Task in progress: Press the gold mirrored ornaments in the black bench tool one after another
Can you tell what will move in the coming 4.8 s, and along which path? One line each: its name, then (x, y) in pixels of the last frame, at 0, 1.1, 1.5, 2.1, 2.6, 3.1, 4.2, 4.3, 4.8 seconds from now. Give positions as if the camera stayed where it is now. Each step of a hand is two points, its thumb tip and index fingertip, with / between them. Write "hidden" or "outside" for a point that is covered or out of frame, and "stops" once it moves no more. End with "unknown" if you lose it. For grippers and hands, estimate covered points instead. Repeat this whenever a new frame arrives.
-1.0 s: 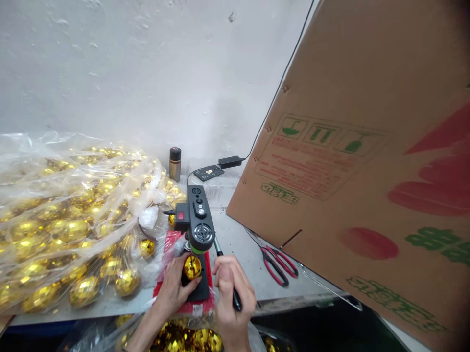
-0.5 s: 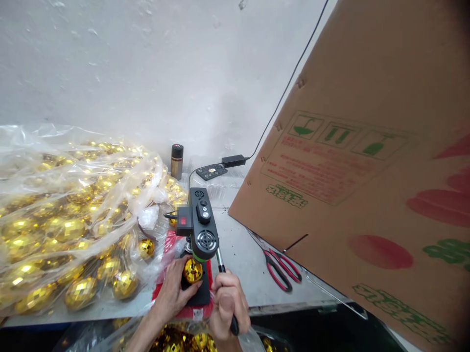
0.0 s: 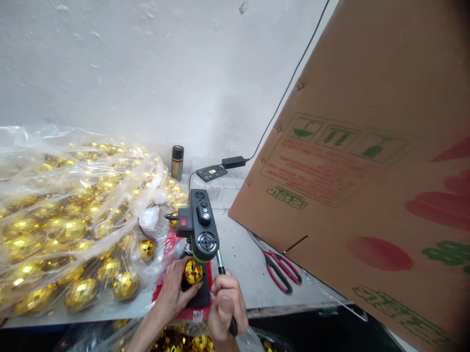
black bench tool lever handle: (230, 315) (220, 310) (234, 308) (234, 308) (238, 300) (238, 303) (231, 312) stops
gold mirrored ornament: (194, 272) (194, 271) (184, 315) hidden hidden hidden hidden hidden hidden
gold mirrored ornament: (174, 222) (174, 222) (174, 222) (167, 223) (187, 271) (192, 269) stops
left hand: (196, 280)/(192, 263) (196, 279)/(193, 258) (183, 295)/(178, 260) (179, 221)/(172, 215) (190, 278)/(187, 257) (192, 277)/(193, 255) (196, 279)/(195, 261) stops
right hand: (226, 296)/(210, 306) (219, 298)/(207, 310) (227, 282)/(214, 307) (229, 283)/(215, 310) (228, 273)/(216, 295) (228, 278)/(217, 300) (225, 293)/(212, 306) stops

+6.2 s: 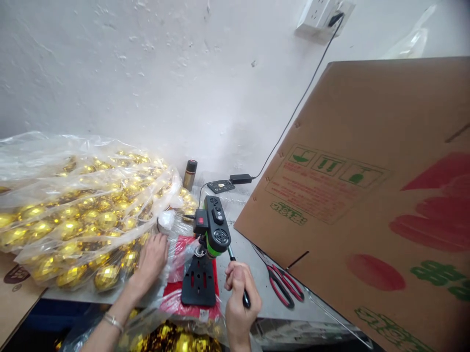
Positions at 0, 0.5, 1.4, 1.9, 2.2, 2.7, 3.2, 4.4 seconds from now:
black bench tool lever handle: (242, 289) (245, 286) (247, 285) (239, 298) (238, 302) (238, 303) (237, 302) (242, 293)
gold mirrored ornament: (169, 245) (176, 244) (199, 273) (200, 274) (201, 274) (202, 275) (201, 274) hidden
left hand: (165, 246)/(169, 244) (182, 245)/(176, 233) (201, 281)/(199, 261) (202, 284)/(199, 263) (202, 285)/(199, 263) (203, 285)/(199, 263) (204, 284)/(200, 264) (159, 247)/(164, 246)
right hand: (238, 269)/(226, 291) (240, 262)/(229, 286) (240, 262)/(229, 280) (235, 279)/(223, 293) (234, 286)/(221, 297) (234, 287)/(221, 298) (234, 286)/(221, 298) (236, 273)/(226, 293)

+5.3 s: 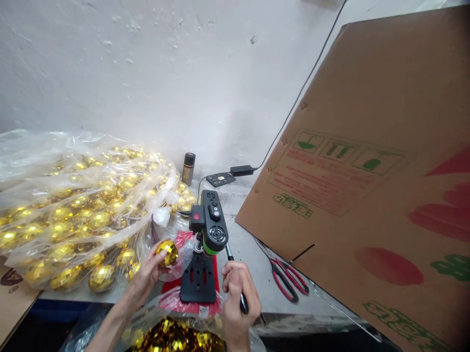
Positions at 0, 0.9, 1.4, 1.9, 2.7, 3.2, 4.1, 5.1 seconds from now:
black bench tool lever handle: (239, 292) (240, 295) (238, 301) (237, 303) (236, 303) (237, 301) (238, 294) (246, 285)
gold mirrored ornament: (167, 254) (198, 268) (201, 270) (202, 272) (202, 271) (201, 270) hidden hidden
gold mirrored ornament: hidden (168, 227) (168, 227) (168, 227) (168, 227) (168, 227) (176, 232) (200, 267)
left hand: (168, 249)/(172, 241) (200, 275)/(199, 256) (205, 278)/(200, 258) (206, 280)/(201, 259) (205, 279)/(201, 259) (205, 278)/(201, 257) (174, 238)/(176, 227) (199, 271)/(192, 258)
right hand: (234, 272)/(222, 289) (233, 272)/(220, 283) (232, 283)/(220, 295) (234, 285)/(220, 298) (230, 289)/(217, 298) (234, 280)/(222, 296) (231, 274)/(222, 294) (237, 261)/(226, 282)

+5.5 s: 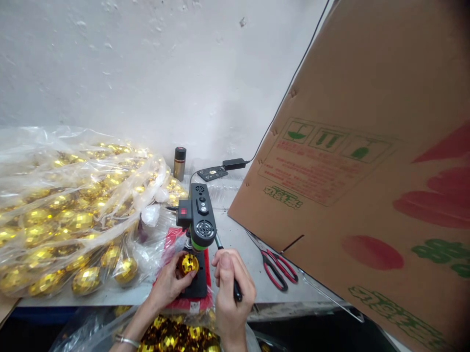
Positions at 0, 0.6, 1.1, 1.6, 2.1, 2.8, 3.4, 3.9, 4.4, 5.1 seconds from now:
black bench tool lever handle: (233, 281) (233, 283) (232, 284) (225, 295) (225, 297) (225, 296) (214, 292) (230, 285) (227, 287) (225, 289)
gold mirrored ornament: (189, 265) (191, 268) (192, 265) (191, 264) (192, 264) (192, 265) (191, 266) (180, 316) hidden hidden
left hand: (195, 270)/(189, 255) (196, 274)/(195, 256) (195, 270)/(194, 254) (194, 274)/(193, 256) (193, 274)/(193, 257) (195, 273)/(194, 257) (196, 273)/(194, 256) (180, 296)/(179, 267) (140, 227)/(134, 240) (143, 253)/(143, 242)
right hand: (224, 257)/(214, 278) (225, 257)/(213, 280) (223, 260)/(212, 281) (221, 277)/(209, 292) (220, 280)/(208, 291) (220, 281)/(207, 289) (213, 286)/(202, 294) (222, 260)/(212, 280) (221, 266)/(210, 285) (220, 268)/(208, 287)

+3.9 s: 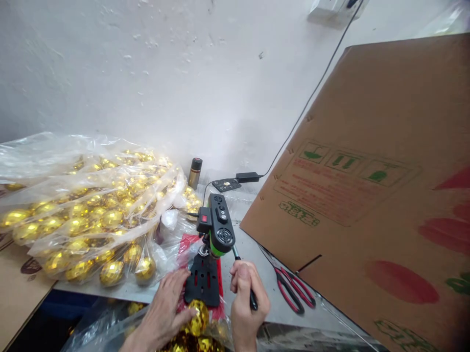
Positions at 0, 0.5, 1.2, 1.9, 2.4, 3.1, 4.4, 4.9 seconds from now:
black bench tool lever handle: (248, 290) (244, 293) (242, 295) (241, 297) (242, 296) (244, 295) (243, 307) (242, 307)
gold mirrored ornament: hidden hidden (179, 240) (179, 240) (180, 236) (192, 268) (204, 275) (205, 274)
left hand: (192, 302)/(192, 272) (160, 229)/(152, 240) (158, 254)/(157, 244) (154, 247)/(161, 238) (182, 241)/(183, 230) (197, 269)/(191, 256) (204, 287)/(207, 267) (204, 287)/(207, 267)
right hand: (241, 266)/(230, 284) (239, 272)/(228, 290) (237, 275)/(226, 292) (236, 276)/(225, 290) (236, 274)/(225, 289) (237, 274)/(226, 288) (237, 289)/(225, 301) (236, 289)/(224, 299)

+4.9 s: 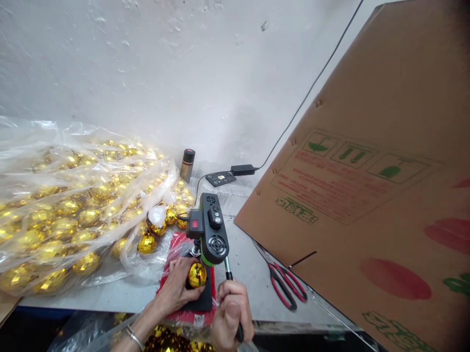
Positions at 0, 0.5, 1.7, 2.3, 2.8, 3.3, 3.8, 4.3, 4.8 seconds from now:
black bench tool lever handle: (236, 319) (228, 314) (238, 308) (246, 303) (246, 308) (237, 315) (235, 318) (234, 316) (233, 314)
gold mirrored ornament: (147, 244) (147, 244) (154, 240) (187, 278) (193, 273) (196, 274) stops
left hand: (196, 287)/(199, 266) (197, 286)/(200, 266) (158, 246)/(161, 230) (191, 284)/(191, 262) (193, 277)/(197, 266) (200, 280)/(198, 266) (200, 282)/(197, 269) (201, 280)/(197, 268) (202, 279)/(197, 264)
right hand: (230, 299)/(216, 309) (227, 298)/(211, 312) (232, 285)/(220, 304) (237, 274)/(226, 298) (236, 278)/(223, 299) (231, 292)/(219, 309) (231, 299)/(216, 309) (228, 297)/(213, 304) (230, 297)/(213, 303)

